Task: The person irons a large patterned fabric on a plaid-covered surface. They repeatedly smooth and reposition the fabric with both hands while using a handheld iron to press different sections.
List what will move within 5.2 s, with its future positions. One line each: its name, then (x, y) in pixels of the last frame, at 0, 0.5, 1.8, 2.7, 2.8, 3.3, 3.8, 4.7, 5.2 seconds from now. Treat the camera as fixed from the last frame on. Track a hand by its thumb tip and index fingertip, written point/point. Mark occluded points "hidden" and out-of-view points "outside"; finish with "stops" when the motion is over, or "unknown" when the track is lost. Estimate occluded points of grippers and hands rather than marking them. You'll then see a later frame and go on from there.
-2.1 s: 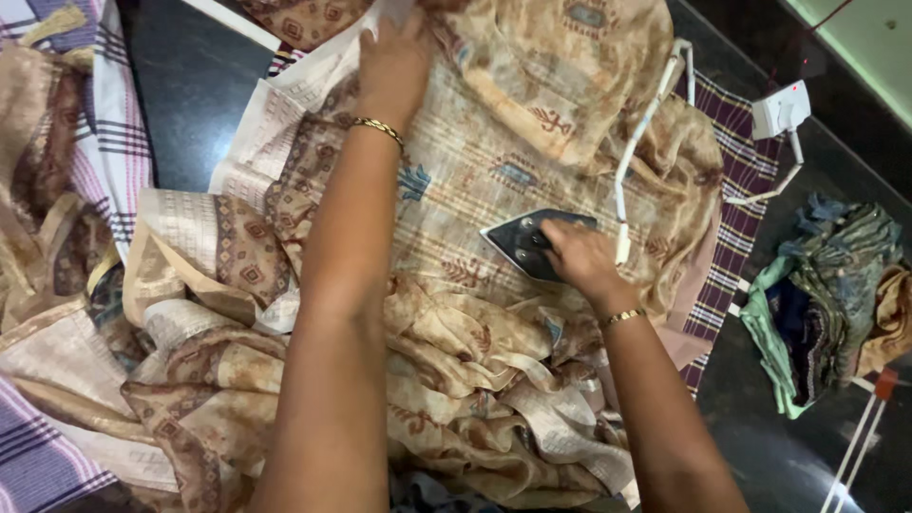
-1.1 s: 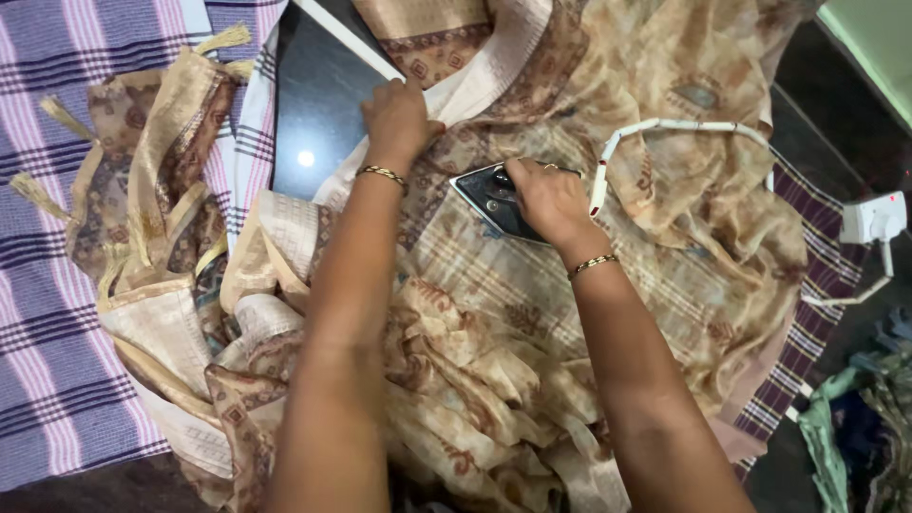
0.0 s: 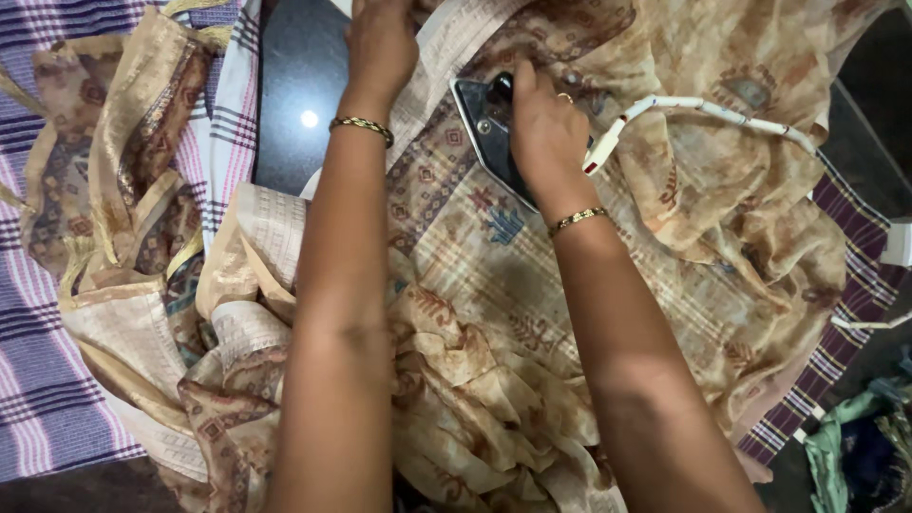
black corded clothes iron: (510, 138) (505, 106) (442, 135) (405, 244) (400, 240) (441, 152) (485, 138) (524, 320) (566, 317)
beige patterned saree: (470, 278) (472, 277) (467, 296) (474, 313) (470, 312) (458, 302) (464, 300) (458, 335) (458, 333)
left hand: (400, 19)/(418, 0) (424, 260)/(415, 199) (394, 283)/(368, 245) (365, 275)/(353, 261) (365, 274)/(354, 256) (365, 273)/(357, 236) (367, 273)/(349, 229) (372, 281)/(347, 234) (376, 279)/(354, 232)
right hand: (531, 101)/(527, 73) (509, 64)/(536, 16) (432, 98)/(458, 66) (382, 229)/(394, 204) (379, 224)/(397, 199) (457, 105)/(457, 89) (510, 96)/(516, 58) (513, 334)/(517, 309) (572, 313)/(578, 284)

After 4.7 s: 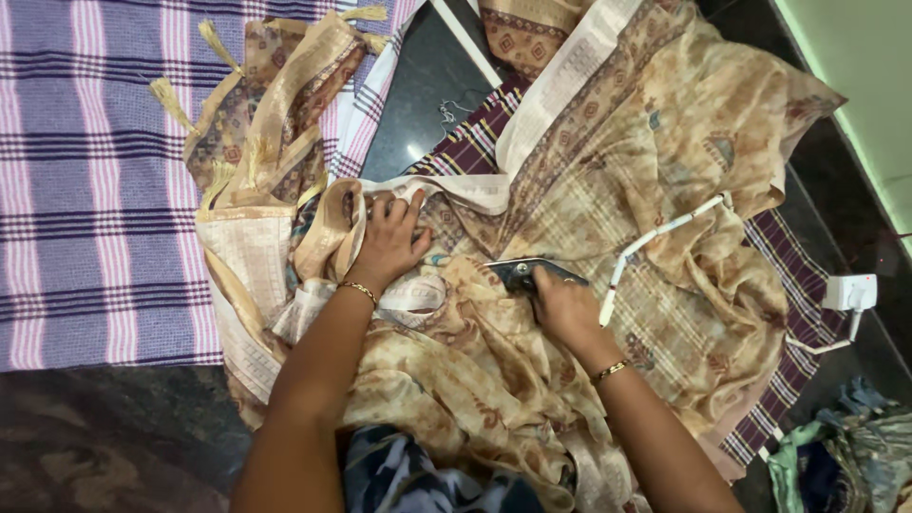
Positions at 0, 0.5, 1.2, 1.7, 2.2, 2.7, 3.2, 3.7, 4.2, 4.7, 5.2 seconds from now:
black corded clothes iron: (544, 282) (574, 289) (639, 305) (618, 279) (586, 226) (537, 146) (514, 98) (492, 128) (454, 168) (491, 153) (543, 177)
beige patterned saree: (492, 285) (489, 287) (513, 275) (511, 271) (513, 251) (513, 229) (511, 224) (504, 231) (500, 254) (499, 255) (507, 249)
left hand: (429, 232)/(420, 190) (429, 235)/(421, 193) (502, 149)/(482, 141) (501, 133)/(502, 134) (510, 62)/(517, 62) (492, 79)/(499, 61) (425, 198)/(420, 165) (422, 195)/(408, 181) (409, 195)/(399, 175) (410, 197)/(413, 165) (453, 190)/(447, 171)
right hand: (534, 293)/(539, 274) (579, 286)/(587, 261) (648, 299)/(663, 276) (627, 282)/(637, 263) (594, 227)/(600, 206) (556, 120)/(556, 108) (533, 67)/(542, 34) (502, 104)/(506, 82) (463, 149)/(458, 126) (513, 126)/(514, 107) (563, 150)/(565, 123)

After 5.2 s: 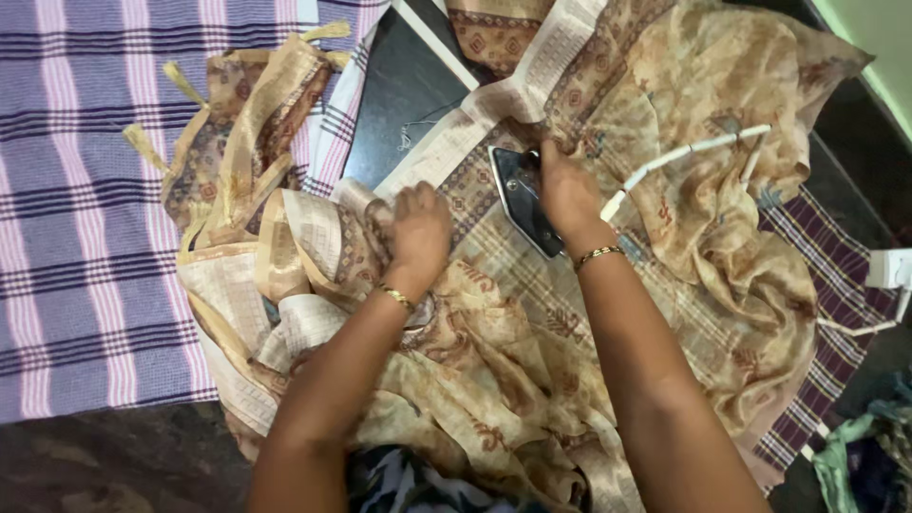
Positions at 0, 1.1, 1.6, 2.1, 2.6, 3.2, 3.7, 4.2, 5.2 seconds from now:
black corded clothes iron: (530, 200) (509, 143) (571, 240) (615, 317) (648, 356) (699, 423) (723, 435) (755, 440) (755, 440)
beige patterned saree: (499, 278) (493, 274) (496, 281) (509, 292) (516, 308) (529, 316) (516, 302) (532, 315) (508, 292)
left hand: (437, 222)/(430, 203) (455, 233)/(450, 211) (461, 232)/(456, 214) (471, 283)/(471, 251) (574, 388)/(579, 355) (569, 414)/(595, 401) (568, 393)/(574, 384) (583, 395)/(583, 382) (540, 314)/(540, 304)
right hand: (549, 170)/(548, 142) (530, 112)/(531, 97) (594, 215)/(598, 197) (642, 300)/(644, 291) (676, 331)/(674, 315) (725, 410)/(731, 400) (744, 418)/(771, 422) (689, 393)/(696, 375) (621, 376)/(621, 355)

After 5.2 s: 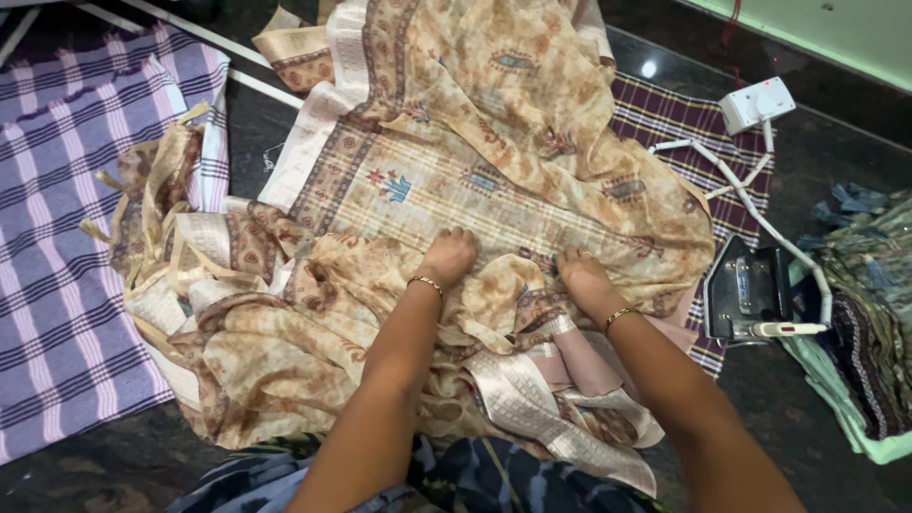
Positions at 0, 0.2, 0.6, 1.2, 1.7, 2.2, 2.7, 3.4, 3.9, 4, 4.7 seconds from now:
beige patterned saree: (428, 249) (429, 247) (427, 251) (452, 261) (460, 257) (444, 246) (439, 252) (435, 240) (441, 234) (444, 233) (438, 222)
left hand: (465, 255)/(466, 249) (462, 258)/(466, 257) (465, 256)/(464, 247) (424, 311)/(420, 297) (424, 256)/(425, 247) (375, 228)/(393, 212) (230, 257)/(230, 257) (416, 228)/(422, 189) (383, 233)/(383, 188) (383, 227)/(377, 191) (501, 235)/(500, 223)
right hand: (571, 277)/(564, 261) (567, 274)/(562, 264) (555, 280)/(551, 273) (515, 347)/(500, 341) (493, 280)/(490, 265) (452, 286)/(453, 247) (423, 314)/(428, 314) (508, 241)/(515, 219) (595, 273)/(611, 261) (598, 275)/(615, 262) (643, 236)/(640, 221)

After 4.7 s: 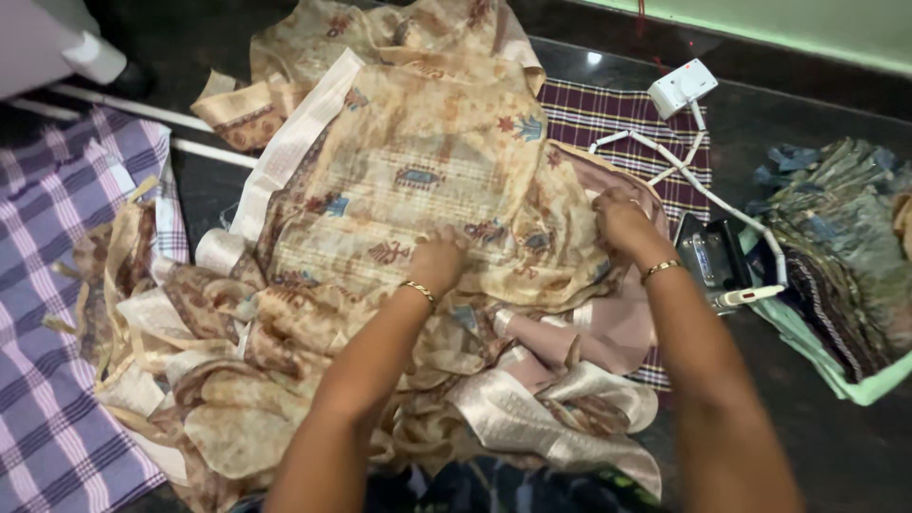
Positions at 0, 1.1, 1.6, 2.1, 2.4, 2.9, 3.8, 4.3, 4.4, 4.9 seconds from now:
beige patterned saree: (392, 256) (429, 263) (422, 251) (404, 268) (394, 275) (382, 277) (386, 280) stops
left hand: (457, 254)/(455, 242) (385, 149)/(398, 164) (480, 204)/(464, 181) (469, 299)/(485, 280) (424, 305)/(437, 276) (451, 303)/(464, 282) (518, 297)/(526, 285) (519, 347)/(543, 327) (518, 349)/(542, 323) (525, 338)/(543, 330)
right hand: (602, 220)/(595, 205) (663, 159)/(664, 150) (615, 192)/(621, 180) (560, 286)/(545, 267) (545, 306)/(550, 277) (588, 392)/(580, 387) (630, 296)/(636, 294) (620, 286)/(612, 262) (621, 296)/(618, 266) (654, 305)/(655, 304)

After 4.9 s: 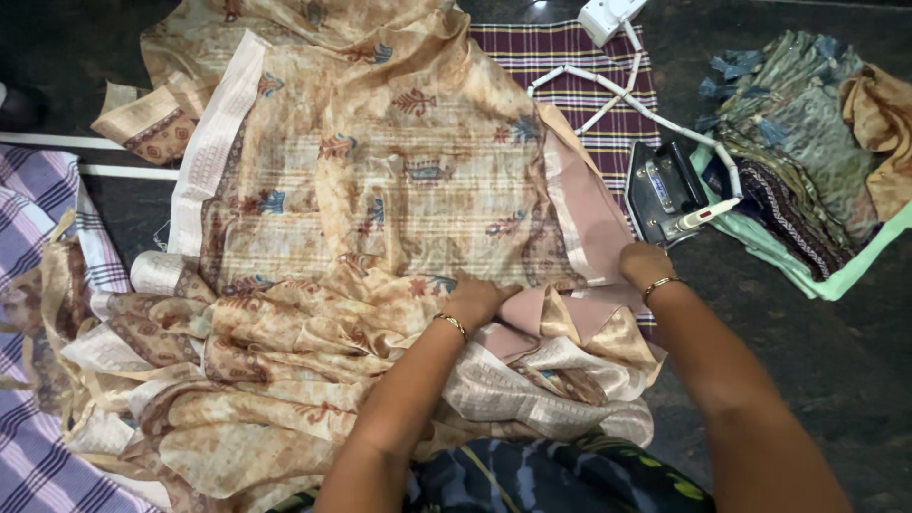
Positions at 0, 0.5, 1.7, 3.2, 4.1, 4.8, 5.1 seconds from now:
beige patterned saree: (363, 256) (362, 258) (373, 248) (386, 235) (385, 236) (378, 248) (376, 250)
left hand: (502, 300)/(519, 291) (502, 315)/(523, 299) (330, 209)/(326, 177) (383, 166)/(386, 159) (483, 230)/(486, 184) (549, 311)/(558, 266) (547, 338)/(573, 299)
right hand: (629, 253)/(630, 252) (587, 229)/(577, 205) (518, 178)/(505, 159) (556, 101)/(550, 82) (544, 198)/(547, 180) (661, 168)/(691, 132) (672, 176)/(697, 157)

